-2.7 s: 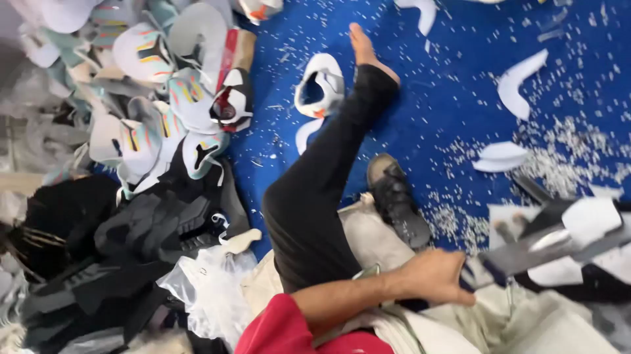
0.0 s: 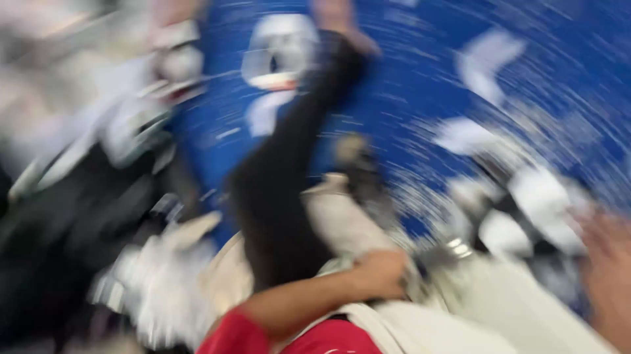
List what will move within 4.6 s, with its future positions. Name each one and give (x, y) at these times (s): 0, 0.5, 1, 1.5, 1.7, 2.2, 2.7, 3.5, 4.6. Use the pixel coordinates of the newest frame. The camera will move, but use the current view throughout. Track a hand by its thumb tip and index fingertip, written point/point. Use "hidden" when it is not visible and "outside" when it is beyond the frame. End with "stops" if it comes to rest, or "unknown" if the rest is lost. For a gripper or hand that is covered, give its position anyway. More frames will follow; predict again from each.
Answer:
flat metal striking bar with taped handle: (439, 258) (453, 245) (500, 206) (495, 200) (507, 189) (515, 212) (513, 203) (517, 203) (411, 239)
small metal hole punch: hidden (592, 192) (559, 191) (582, 193) (564, 189) (564, 190) (565, 191) (560, 186) outside
black and white shoe upper: (532, 221) (569, 206) (563, 208) (556, 210) (554, 209) (553, 209) (553, 212) (557, 208) (565, 208)
left hand: (406, 299)/(398, 269) (419, 275)/(413, 245) (470, 251)/(464, 218) (473, 234)/(465, 211) (491, 241)/(488, 202) (477, 239)/(475, 215) (482, 236)/(479, 210) (494, 225)/(488, 206) (512, 197)/(493, 174)
right hand: (604, 215)/(591, 206) (572, 191)/(572, 187) (549, 193)/(547, 192) (570, 188)/(564, 187) (556, 186)/(551, 185) (539, 197)/(543, 187) (564, 185)/(561, 181) (565, 189)/(563, 180) (611, 251)/(615, 235)

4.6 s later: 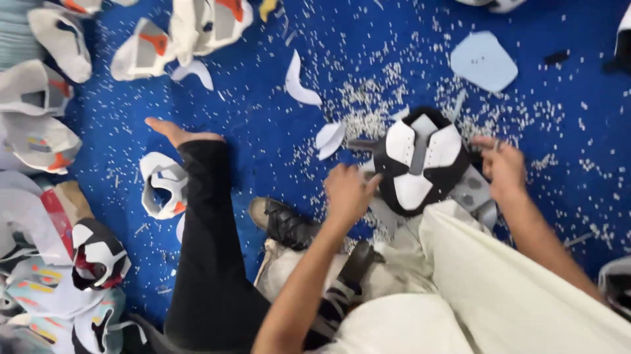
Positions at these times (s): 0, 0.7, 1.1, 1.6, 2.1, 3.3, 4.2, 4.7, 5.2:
flat metal striking bar with taped handle: (350, 275) (355, 267) (424, 137) (410, 148) stops
small metal hole punch: (497, 147) (497, 158) (495, 165) (396, 286) (467, 212) hidden hidden hidden hidden
large cream cloth: (463, 295) (463, 295) (463, 295) (428, 332) (442, 282) (481, 225) outside outside outside
left hand: (383, 182)/(360, 176) (360, 302)/(343, 258) (399, 197)/(399, 162) (329, 318)/(325, 294) (369, 333)/(363, 272) outside outside (428, 296)/(430, 266) (432, 318)/(437, 297)
right hand: (483, 153)/(474, 141) (482, 162)/(473, 156) (483, 183)/(475, 182) (397, 313)/(381, 304) (449, 216)/(433, 214) (481, 242)/(467, 234) (550, 302)/(527, 280) (550, 337)/(522, 299) outside/(536, 331)

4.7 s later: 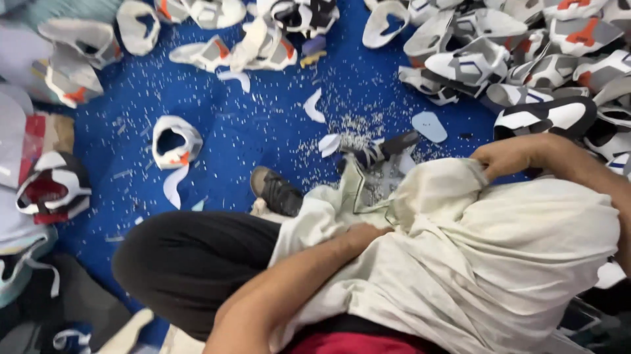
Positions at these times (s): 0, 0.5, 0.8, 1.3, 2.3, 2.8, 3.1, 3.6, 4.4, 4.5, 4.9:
large cream cloth: (454, 251) (467, 260) (438, 226) (350, 244) (366, 256) (387, 252) (402, 248) (466, 218) (472, 249) (481, 236) (468, 222)
left hand: (392, 232)/(393, 218) (385, 273)/(391, 255) (377, 295)/(385, 279) (321, 310)/(324, 299) (247, 264)/(216, 260) (243, 280)/(228, 268) (214, 279)/(207, 272) (340, 202)/(336, 178) (405, 270)/(410, 252) (394, 251)/(403, 238) (423, 210)/(412, 194)
right hand: (475, 191)/(459, 188) (483, 192)/(467, 195) (473, 190)/(462, 193) (437, 247)/(402, 251) (416, 218)/(395, 210) unknown

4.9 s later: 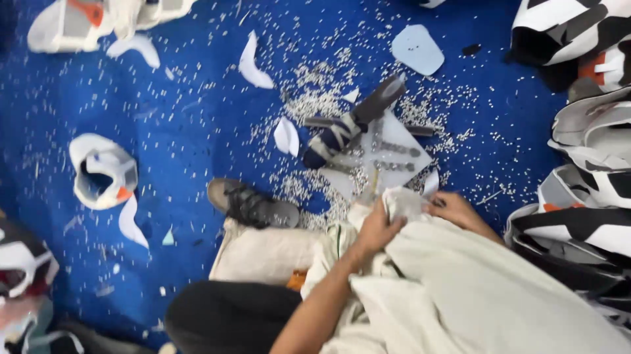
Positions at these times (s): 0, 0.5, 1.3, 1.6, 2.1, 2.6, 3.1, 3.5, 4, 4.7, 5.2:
flat metal striking bar with taped handle: (355, 120) (355, 120) (373, 120) (371, 126) (363, 155) (348, 207) stops
black and white shoe upper: hidden hidden hidden hidden hidden (609, 105) (480, 94) (448, 95) (413, 129) (388, 137) (386, 134)
grey and white shoe upper with orange patch: hidden hidden hidden hidden hidden hidden (497, 125) (512, 103) (576, 135) hidden hidden
white square cutting board: (380, 157) (379, 154) (393, 151) (394, 154) (350, 146) stops
narrow dark metal strip: (373, 127) (378, 124) (393, 133) (392, 134) (402, 124) stops
large cream cloth: (444, 285) (479, 207) stops
left hand: (400, 217)/(386, 191) (328, 126)/(314, 112) (361, 157)/(344, 125) (352, 169)/(345, 147) unknown
right hand: (423, 208)/(425, 203) (414, 146)/(425, 134) (423, 163)/(436, 154) (422, 162)/(438, 154) (540, 106)/(561, 89) (618, 115)/(614, 109) (515, 107)/(520, 92) (482, 122)/(505, 94) (535, 132)/(525, 115) (419, 174)/(396, 151) (404, 146)/(398, 143)

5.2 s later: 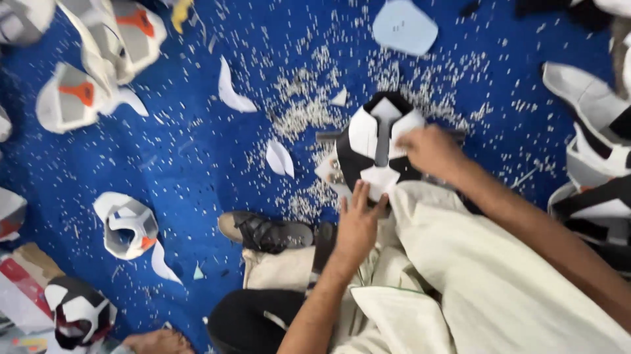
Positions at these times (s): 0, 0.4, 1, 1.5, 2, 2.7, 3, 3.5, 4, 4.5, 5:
flat metal striking bar with taped handle: (320, 261) (329, 262) (319, 236) (364, 209) (333, 295) (382, 196) (384, 190) (372, 214) (333, 309) (330, 217) outside
small metal hole punch: hidden (402, 139) (388, 152) (404, 143) (392, 153) (401, 137) (399, 136) (396, 134) (402, 116) (377, 131) (365, 149)
left hand: (370, 224)/(378, 198) (334, 293)/(310, 258) (331, 272)/(302, 238) (371, 243)/(353, 235) (376, 249)/(357, 240) (381, 232)/(360, 222) (378, 222)/(359, 214) (379, 225)/(359, 217) (376, 226)/(357, 222) (348, 249)/(331, 243) (357, 294)/(322, 281)
right hand: (406, 154)/(399, 151) (394, 142)/(394, 141) (385, 159)/(387, 161) (393, 145)/(389, 148) (388, 158)/(380, 153) (394, 141)/(392, 140) (394, 142)/(384, 138) (393, 134)/(390, 134) (396, 122)/(394, 125) (376, 131)/(373, 130) (363, 156)/(361, 158)

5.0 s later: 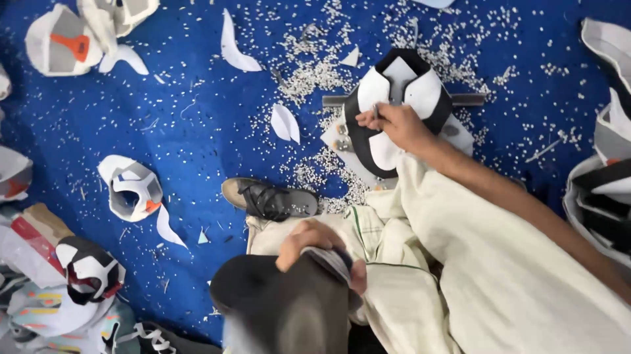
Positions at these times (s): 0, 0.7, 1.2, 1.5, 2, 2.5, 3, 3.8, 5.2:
flat metal striking bar with taped handle: (296, 310) (296, 278) (342, 211) (359, 162) (337, 169) (332, 184) (333, 230) (335, 218) (335, 218)
small metal hole punch: (376, 112) (383, 105) (382, 104) (387, 82) (389, 71) (391, 66) (478, 67) hidden (423, 94)
white and grey shoe upper with blue stripes: hidden hidden hidden hidden hidden hidden hidden outside (386, 111)
left hand: (361, 254)/(325, 240) (359, 221)/(336, 214) (369, 201)/(347, 193) (369, 203)/(346, 196) (368, 197)/(342, 191) (370, 200)/(341, 187) (327, 239)/(302, 227) (311, 170)/(298, 154) (373, 185)/(384, 158)
right hand: (374, 119)/(372, 121) (376, 109)/(371, 108) (373, 104)/(369, 104) (383, 91)/(382, 100) (384, 74)/(379, 79) (386, 64)/(381, 71) (475, 58)/(462, 64) outside (418, 111)/(405, 101)

